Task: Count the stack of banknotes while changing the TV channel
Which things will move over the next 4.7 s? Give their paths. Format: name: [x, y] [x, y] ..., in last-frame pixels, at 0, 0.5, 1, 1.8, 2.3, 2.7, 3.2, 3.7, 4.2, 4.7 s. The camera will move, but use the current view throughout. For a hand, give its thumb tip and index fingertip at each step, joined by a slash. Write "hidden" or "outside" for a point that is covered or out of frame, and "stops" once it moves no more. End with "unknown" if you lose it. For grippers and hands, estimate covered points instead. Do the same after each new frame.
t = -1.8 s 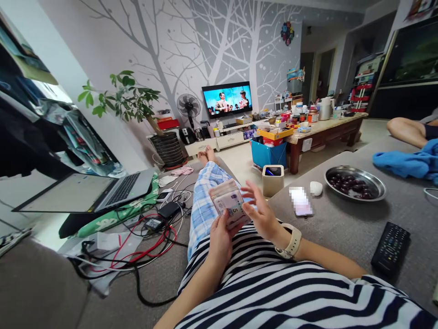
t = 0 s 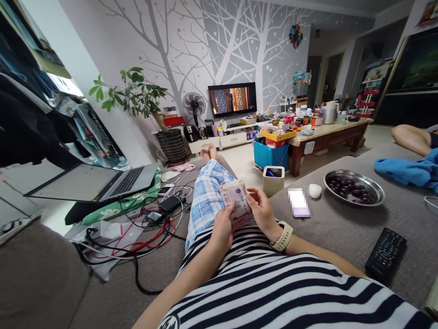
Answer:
right hand: [246, 196]/[245, 194] [243, 201]/[250, 209] [244, 205]/[243, 211] [248, 197]/[249, 202] [249, 196]/[249, 200] [246, 199]/[247, 203] [245, 200]/[246, 207] [245, 197]/[247, 205] [230, 224]/[237, 191] [243, 201]/[248, 205]

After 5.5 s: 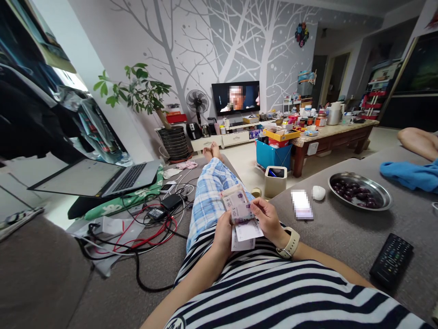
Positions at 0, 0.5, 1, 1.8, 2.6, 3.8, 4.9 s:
black TV remote control: [391, 260] [391, 260] [391, 260] [391, 260] [391, 260] [392, 260] [271, 194]
right hand: [251, 204]/[249, 211] [254, 202]/[252, 216] [249, 201]/[254, 211] [250, 204]/[251, 214] [250, 203]/[254, 209] [372, 254]/[391, 253] [265, 192]/[264, 196]

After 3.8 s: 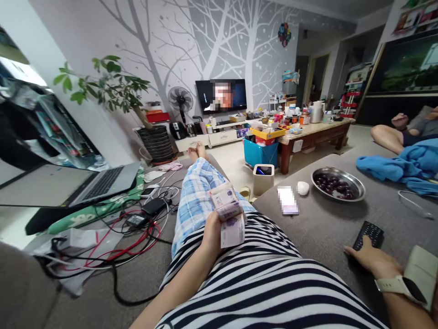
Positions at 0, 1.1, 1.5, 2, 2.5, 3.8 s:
black TV remote control: [366, 245] [255, 193] stops
right hand: [350, 241]/[365, 239] [251, 191]/[251, 195] stops

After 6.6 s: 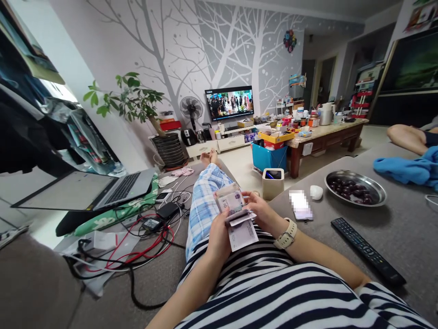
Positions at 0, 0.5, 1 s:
right hand: [243, 210]/[240, 197] [241, 212]/[240, 202] [241, 205]/[246, 205]

